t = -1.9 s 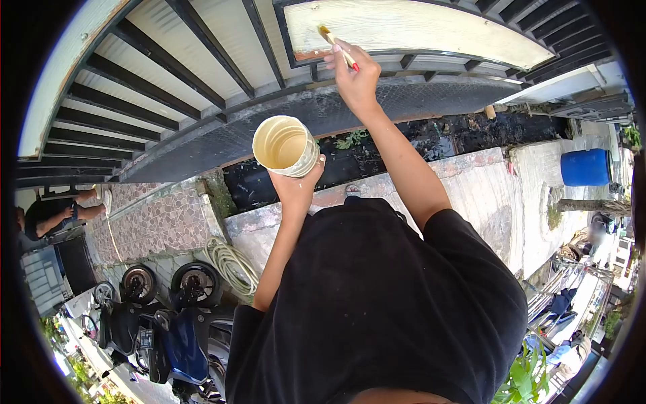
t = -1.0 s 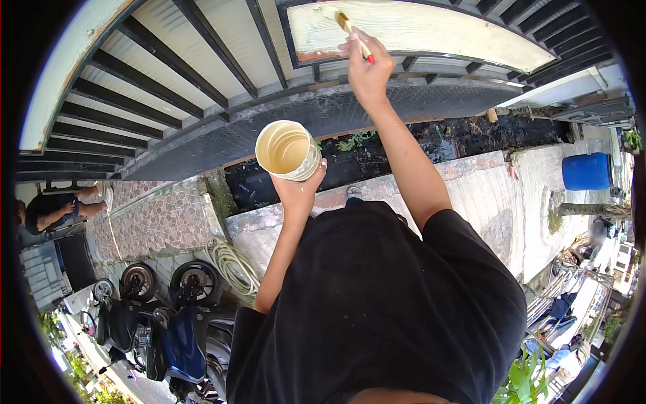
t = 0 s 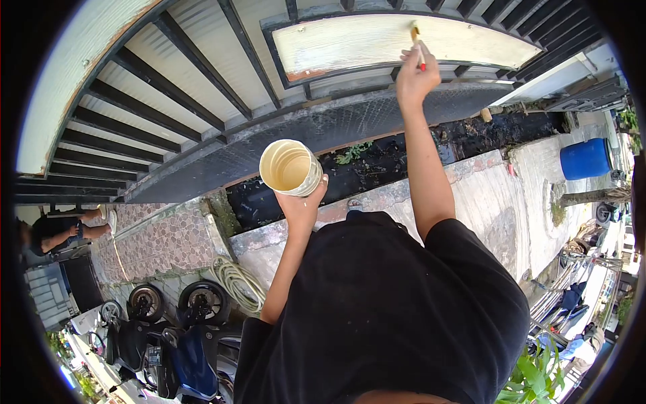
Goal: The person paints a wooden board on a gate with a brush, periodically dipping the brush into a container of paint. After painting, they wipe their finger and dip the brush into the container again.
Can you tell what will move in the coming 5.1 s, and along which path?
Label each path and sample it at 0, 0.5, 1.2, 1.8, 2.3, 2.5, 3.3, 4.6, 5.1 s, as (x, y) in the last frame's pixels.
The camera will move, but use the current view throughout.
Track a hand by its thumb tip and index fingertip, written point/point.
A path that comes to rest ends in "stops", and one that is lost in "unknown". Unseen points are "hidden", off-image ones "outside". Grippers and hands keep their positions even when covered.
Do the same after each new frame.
white plastic paint container: (291, 168) (289, 168) (286, 167) (285, 169) (285, 171) (284, 175) (314, 174) (329, 167) (338, 160)
paintbrush with red-tipped handle: (418, 44) (431, 51) (394, 46) (400, 49) (361, 64) (435, 68) (461, 65) (466, 61) (457, 66)
left hand: (325, 178)/(299, 162) (324, 178)/(298, 159) (322, 176)/(293, 158) (321, 179)/(294, 160) (322, 179)/(295, 163) (318, 182)/(291, 166) (348, 182)/(323, 168) (360, 173)/(336, 159) (369, 167)/(347, 151)
right hand: (416, 47)/(417, 41) (430, 53)/(431, 48) (383, 48)/(386, 40) (395, 54)/(399, 47) (361, 71)/(363, 62) (431, 71)/(436, 66) (458, 68)/(460, 65) (467, 61)/(464, 58) (458, 67)/(458, 62)

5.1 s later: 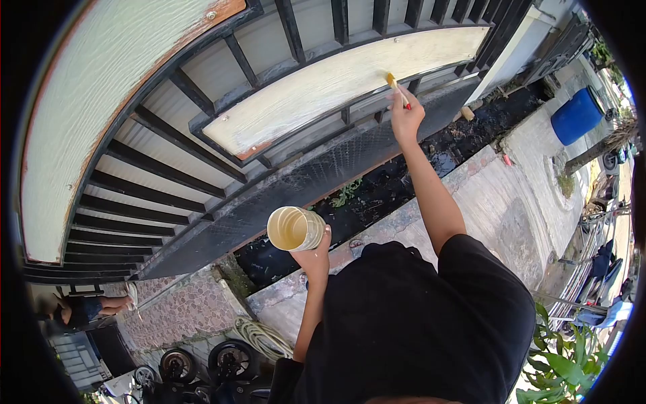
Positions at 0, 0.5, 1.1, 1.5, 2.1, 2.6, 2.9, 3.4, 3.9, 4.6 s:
white plastic paint container: (295, 228) (300, 223) (293, 228) (290, 233) (296, 233) (294, 257) (290, 300) (290, 341) (292, 347) (300, 340)
paintbrush with red-tipped handle: (397, 89) (318, 120) (306, 132) (389, 91) (323, 154) (306, 262) (286, 331) (289, 370) (291, 378) (294, 378)
left hand: (326, 227)/(301, 218) (333, 224)/(308, 213) (325, 227)/(301, 218) (321, 230)/(299, 222) (319, 236)/(293, 230) (313, 260)/(268, 252) (308, 297)/(264, 290) (303, 337)/(262, 330) (304, 342)/(265, 335) (317, 341)/(275, 329)
right hand: (397, 90)/(396, 84) (320, 126)/(317, 116) (308, 139)/(306, 128) (382, 94)/(383, 88) (336, 147)/(326, 147) (311, 257)/(311, 255) (292, 335)/(285, 327) (299, 369)/(297, 366) (301, 377)/(300, 375) (296, 383)/(300, 374)

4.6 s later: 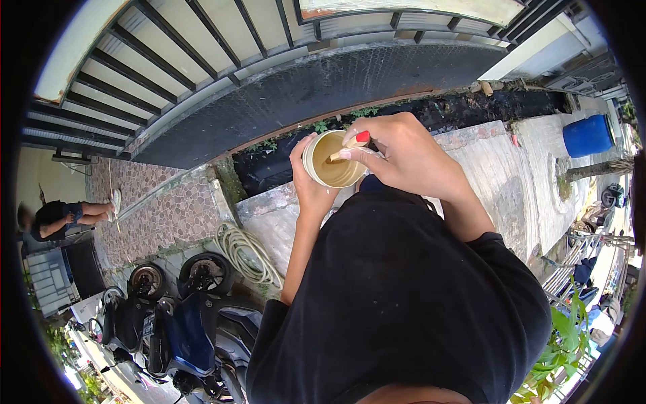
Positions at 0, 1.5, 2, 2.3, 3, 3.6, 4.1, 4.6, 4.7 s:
white plastic paint container: (334, 160) (343, 142) (343, 142) (334, 153) (327, 141) (327, 108) (346, 70) (337, 63) (330, 62)
paintbrush with red-tipped handle: (347, 149) (361, 134) (359, 133) (353, 150) (354, 110) (355, 62) (378, 41) (364, 34) (358, 32)
left hand: (353, 165)/(310, 137) (354, 167)/(322, 136) (357, 165)/(322, 133) (357, 167)/(320, 138) (343, 148)/(308, 124) (348, 115)/(309, 98) (367, 80)/(329, 61) (355, 76)/(323, 60) (348, 75)/(317, 60)
right hand: (349, 157)/(355, 147) (370, 143)/(363, 129) (361, 141)/(363, 129) (357, 147)/(358, 145) (358, 102)/(357, 104) (367, 55)/(364, 59) (387, 38)/(380, 36) (373, 34)/(371, 33) (369, 32)/(367, 31)

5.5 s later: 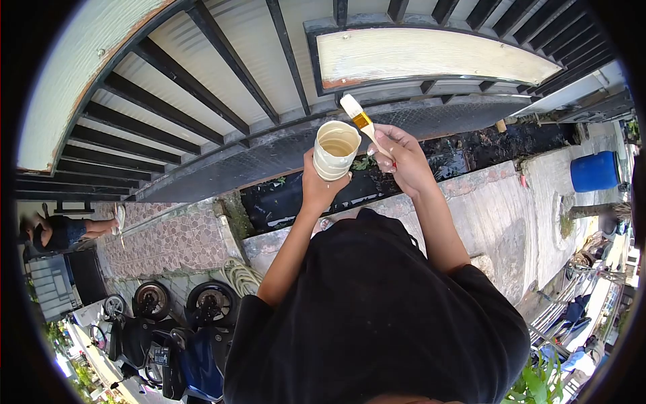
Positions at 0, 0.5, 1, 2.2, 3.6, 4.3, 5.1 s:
white plastic paint container: (336, 149) (330, 163) (329, 163) (337, 162) stops
paintbrush with red-tipped handle: (367, 127) (351, 93) (360, 87) (373, 93) (401, 73) (405, 76) (419, 67)
left hand: (350, 174)/(321, 148) (346, 184)/(316, 159) (348, 184)/(318, 159) (358, 182)/(328, 158) (360, 183)/(329, 159) unknown
right hand: (380, 131)/(369, 130) (353, 95)/(352, 94) (362, 91)/(362, 90) (378, 98)/(376, 97) (403, 79)/(401, 78) (404, 86)/(406, 83) (417, 77)/(420, 74)

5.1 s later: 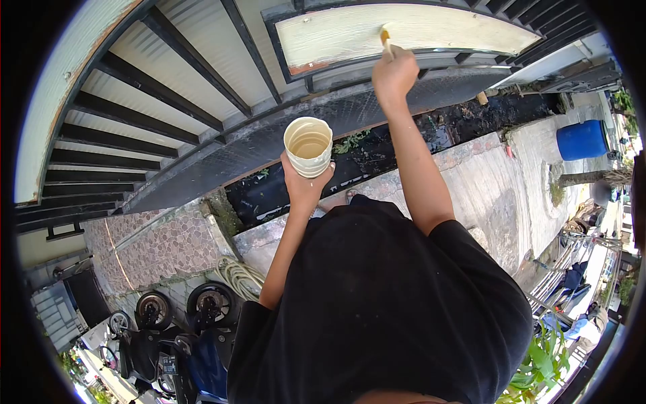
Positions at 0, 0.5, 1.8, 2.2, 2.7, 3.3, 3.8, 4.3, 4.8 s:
white plastic paint container: (308, 146) (315, 145) (319, 139) (315, 141) (309, 139) (307, 142) (298, 150) (310, 142) (344, 131)
paintbrush with red-tipped handle: (387, 42) (400, 40) (336, 56) (388, 37) (429, 33) (425, 37) (398, 52) (390, 53) (379, 59)
left hand: (333, 164)/(300, 143) (338, 163)/(305, 141) (344, 158)/(312, 138) (340, 159)/(308, 139) (334, 158)/(303, 138) (332, 161)/(303, 139) (324, 169)/(295, 147) (340, 159)/(305, 137) (371, 147)/(341, 126)
right hand: (385, 53)/(388, 50) (404, 48)/(405, 45) (346, 68)/(346, 61) (388, 52)/(389, 50) (428, 45)/(428, 46) (422, 49)/(422, 49) (401, 61)/(399, 57) (394, 62)/(396, 57) (386, 68)/(386, 61)

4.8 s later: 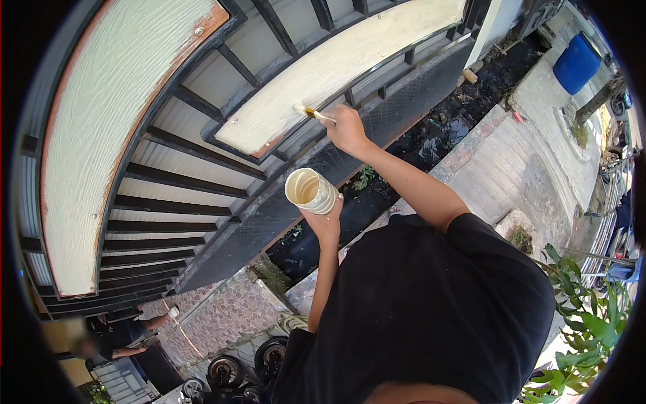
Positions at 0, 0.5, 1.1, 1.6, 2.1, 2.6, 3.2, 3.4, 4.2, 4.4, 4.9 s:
paintbrush with red-tipped handle: (315, 114) (356, 79) (352, 81) (389, 63) (379, 64) (357, 74) (391, 57) (380, 49) (400, 51) (391, 42) (410, 48)
left hand: (339, 195)/(308, 187) (342, 190)/(308, 185) (336, 189)/(304, 181) (329, 200)/(296, 193) (328, 204)/(297, 195) (331, 199)/(300, 190) (332, 195)/(305, 187) (335, 197)/(304, 187) (338, 199)/(307, 189) (342, 196)/(312, 185) (345, 195)/(313, 185)
right hand: (325, 119)/(323, 112) (356, 86)/(357, 80) (356, 89)/(354, 87) (389, 70)/(390, 65) (379, 68)/(382, 64) (363, 78)/(363, 83) (396, 59)/(392, 60) (380, 52)/(380, 54) (403, 52)/(398, 51) (394, 45)/(392, 45) (408, 52)/(408, 51)

